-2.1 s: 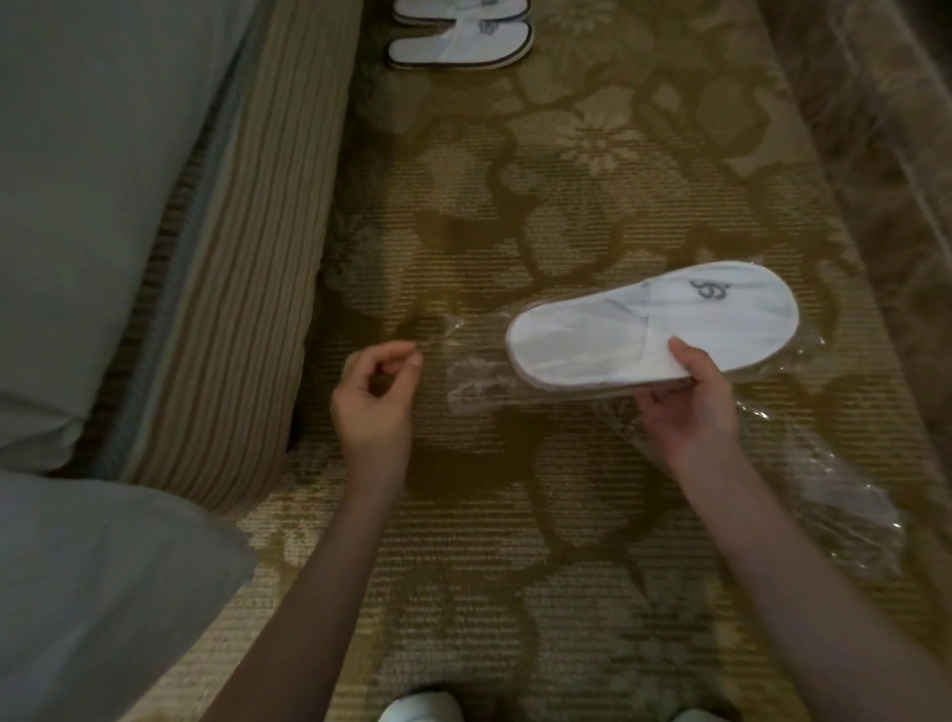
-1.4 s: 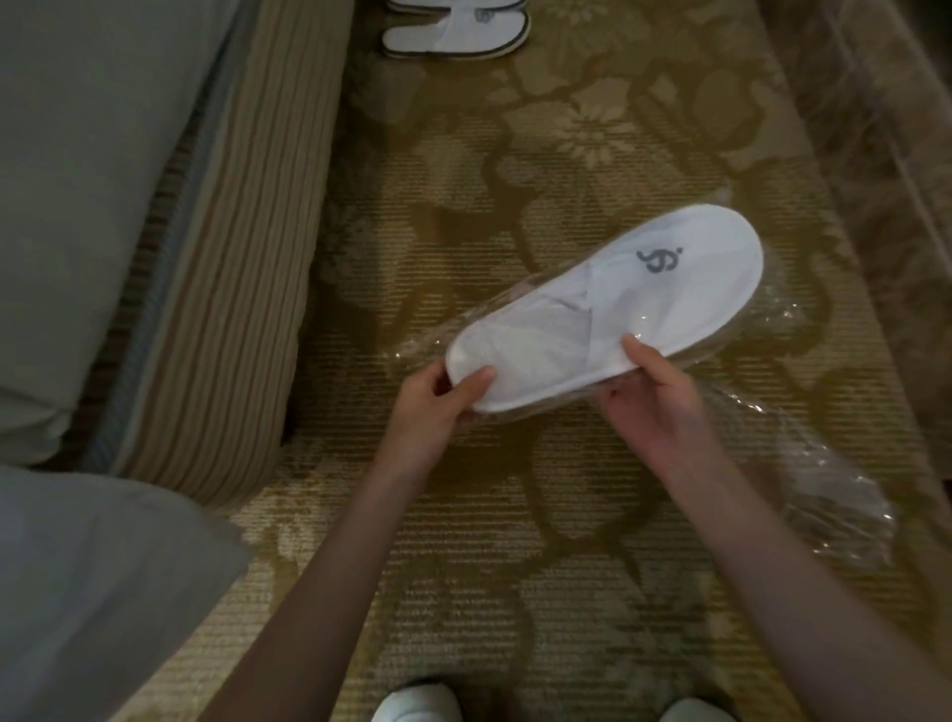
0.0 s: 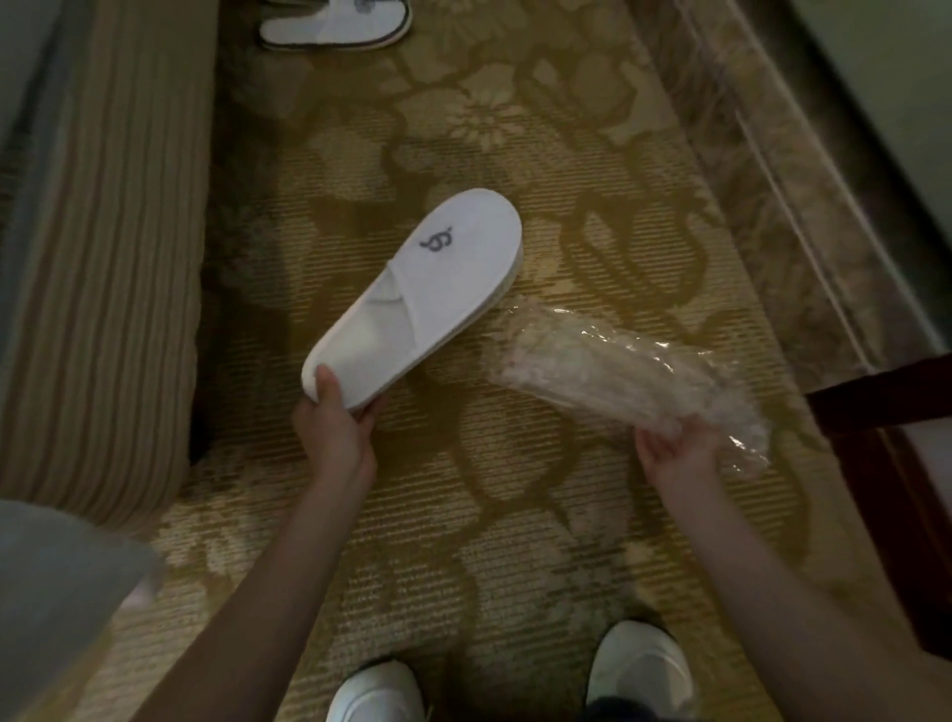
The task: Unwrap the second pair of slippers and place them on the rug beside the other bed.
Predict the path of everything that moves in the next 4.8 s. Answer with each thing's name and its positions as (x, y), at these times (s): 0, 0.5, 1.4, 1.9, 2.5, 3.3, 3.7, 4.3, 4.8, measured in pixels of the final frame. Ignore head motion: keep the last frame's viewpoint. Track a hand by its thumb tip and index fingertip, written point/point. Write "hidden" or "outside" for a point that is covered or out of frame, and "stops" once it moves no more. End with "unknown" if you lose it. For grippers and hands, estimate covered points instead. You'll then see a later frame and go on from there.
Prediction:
white slipper with grey logo: (416, 298) (429, 307) (442, 273) hidden hidden hidden hidden hidden hidden
clear plastic wrapper: (622, 372) (618, 378) (600, 359) hidden hidden hidden hidden hidden hidden
left hand: (324, 367)/(327, 371) (405, 379)/(386, 368) (404, 416)/(390, 358) unknown
right hand: (682, 415)/(679, 414) (623, 417)/(628, 425) (626, 358)/(627, 357) unknown

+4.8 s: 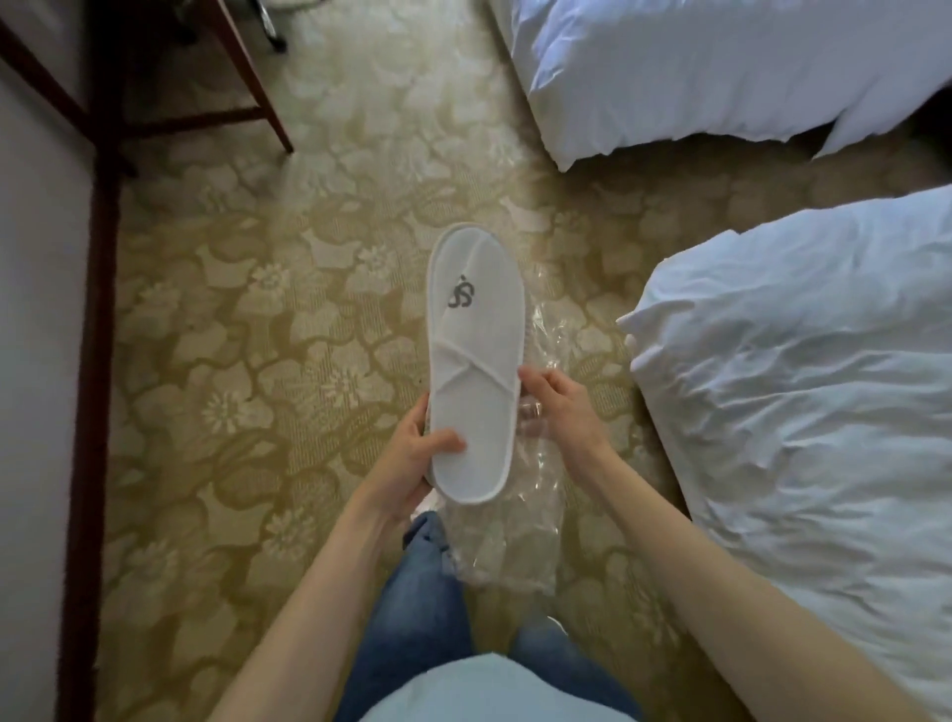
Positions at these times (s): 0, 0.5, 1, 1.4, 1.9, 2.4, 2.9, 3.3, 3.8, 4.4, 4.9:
white slipper with grey logo: (474, 362) (485, 150) (610, 49) (683, 10) outside outside outside outside (909, 160) (867, 236) (852, 248)
white slipper with grey logo: hidden hidden (579, 41) outside outside outside outside outside (916, 98) (882, 168) (878, 184)
clear plastic wrapper: (524, 462) (472, 269) (561, 145) (607, 67) (702, 18) (811, 7) outside (916, 18) (867, 110) (845, 177) (839, 189)
left hand: (473, 446)/(467, 393) (456, 165)/(484, 187) (578, 67)/(591, 67) outside/(635, 9) outside/(738, 3) outside outside outside (893, 104)/(888, 102) (861, 171)/(854, 170) (859, 184)/(850, 182)
right hand: (519, 369)/(509, 384) (504, 175)/(501, 196) (606, 79)/(601, 94) (676, 43)/(675, 49) (772, 26)/(773, 29) (890, 4)/(881, 19) (947, 3)/(932, 23) outside (908, 173)/(906, 180) (891, 251)/(885, 250) (856, 258)/(865, 256)

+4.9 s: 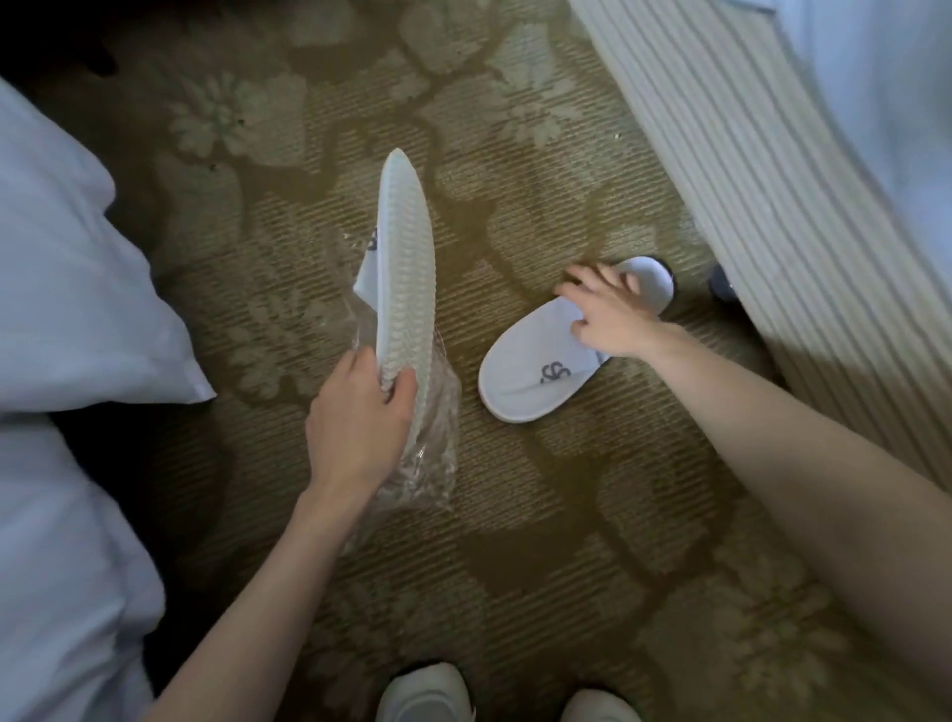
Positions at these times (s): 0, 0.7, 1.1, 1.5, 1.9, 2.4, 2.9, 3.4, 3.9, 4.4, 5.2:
white slipper with grey logo: (403, 298) (483, 300) (506, 391) (672, 415) (611, 412) (620, 407) (628, 394) stops
clear plastic wrapper: (421, 432) (425, 244) (547, 235) (409, 210) (467, 265) (459, 257) (468, 294) hidden hidden hidden hidden
clear plastic wrapper: hidden (258, 402) (273, 274) (268, 418) (303, 417) (297, 423) (433, 394) hidden hidden hidden hidden
left hand: (401, 362)/(385, 381) (383, 384)/(390, 367) (372, 381)/(388, 320) (362, 373)/(359, 323) (398, 395)/(415, 356) (391, 389)/(403, 353) (400, 389)/(423, 361) unknown
right hand: (581, 319)/(560, 286) (549, 177)/(568, 176) (591, 410)/(562, 380) (615, 530)/(611, 479) (576, 480)/(578, 465) (584, 470)/(582, 465) (598, 435)/(596, 445) unknown

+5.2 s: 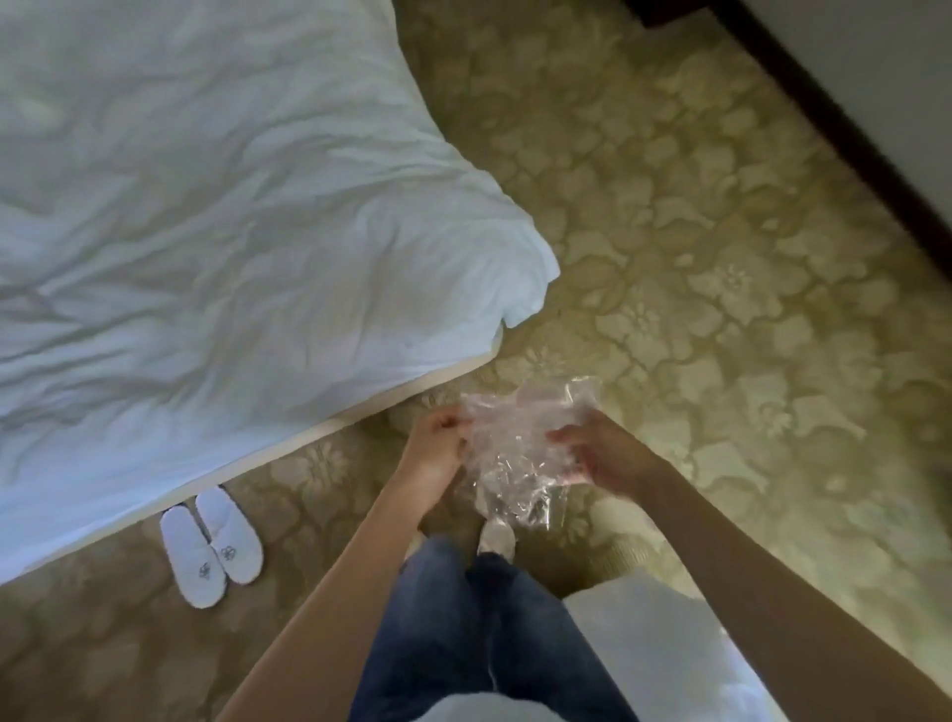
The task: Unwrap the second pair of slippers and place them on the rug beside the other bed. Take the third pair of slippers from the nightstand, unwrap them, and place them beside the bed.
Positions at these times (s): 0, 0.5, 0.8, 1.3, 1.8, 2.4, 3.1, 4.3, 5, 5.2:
clear plastic wrapper: (521, 450) (610, 351) (637, 281) (724, 199) (672, 201) (602, 287) hidden hidden hidden hidden
left hand: (475, 436)/(485, 430) (566, 314)/(594, 324) (631, 220)/(638, 225) (717, 187)/(713, 172) (634, 197)/(633, 199) (577, 279)/(582, 276) (598, 207)/(602, 204) outside outside outside
right hand: (543, 441)/(540, 422) (650, 316)/(626, 316) (657, 290)/(657, 274) (747, 199)/(745, 197) (695, 206)/(689, 201) (619, 289)/(620, 299) (656, 188)/(646, 199) (219, 658)/(235, 656) outside outside

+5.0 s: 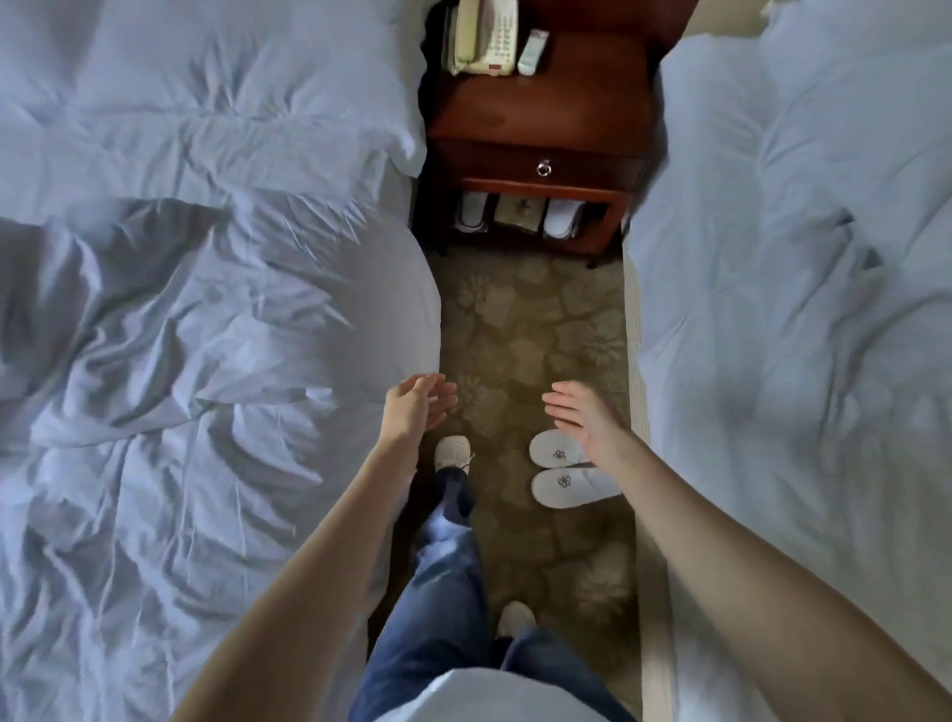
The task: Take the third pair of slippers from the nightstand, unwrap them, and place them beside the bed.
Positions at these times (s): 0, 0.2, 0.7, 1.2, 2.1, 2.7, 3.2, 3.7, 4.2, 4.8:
wrapped pair of dark-trimmed slippers: (472, 211) (472, 211) (472, 211) (472, 211) (470, 209) (477, 217) (490, 232) (517, 145) (550, 4) outside
left hand: (431, 376)/(446, 380) (431, 297)/(444, 303) (452, 212)/(458, 223) (464, 214)/(467, 218) (455, 259)/(455, 255) (460, 231)/(463, 230) (465, 241)/(473, 238) (476, 157)/(486, 152) (499, 59)/(517, 35) (504, 20)/(507, 22)
right hand: (563, 386)/(549, 388) (554, 311)/(542, 316) (553, 229)/(547, 238) (527, 210)/(527, 212) (466, 217)/(477, 220) (474, 235)/(473, 232) (496, 234)/(494, 244) (548, 142)/(534, 177) (565, 22)/(539, 54) (533, 12)/(533, 29)

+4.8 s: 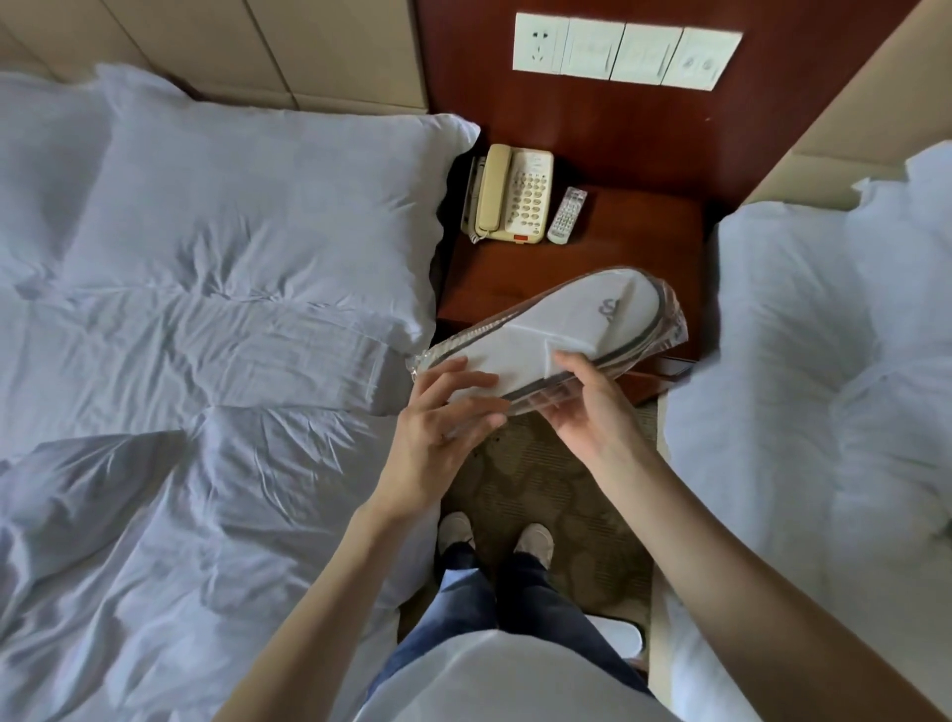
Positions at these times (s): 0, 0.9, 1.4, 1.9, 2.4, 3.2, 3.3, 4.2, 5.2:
wrapped pair of dark-trimmed slippers: (550, 341) (545, 363) (516, 491) (461, 707) outside outside outside outside outside
left hand: (500, 417)/(507, 403) (454, 433)/(451, 450) (411, 534)/(400, 494) (337, 707)/outside outside outside outside outside outside
right hand: (548, 355)/(549, 346) (500, 417)/(515, 387) (488, 545)/(499, 536) outside/(475, 694) outside outside outside outside outside

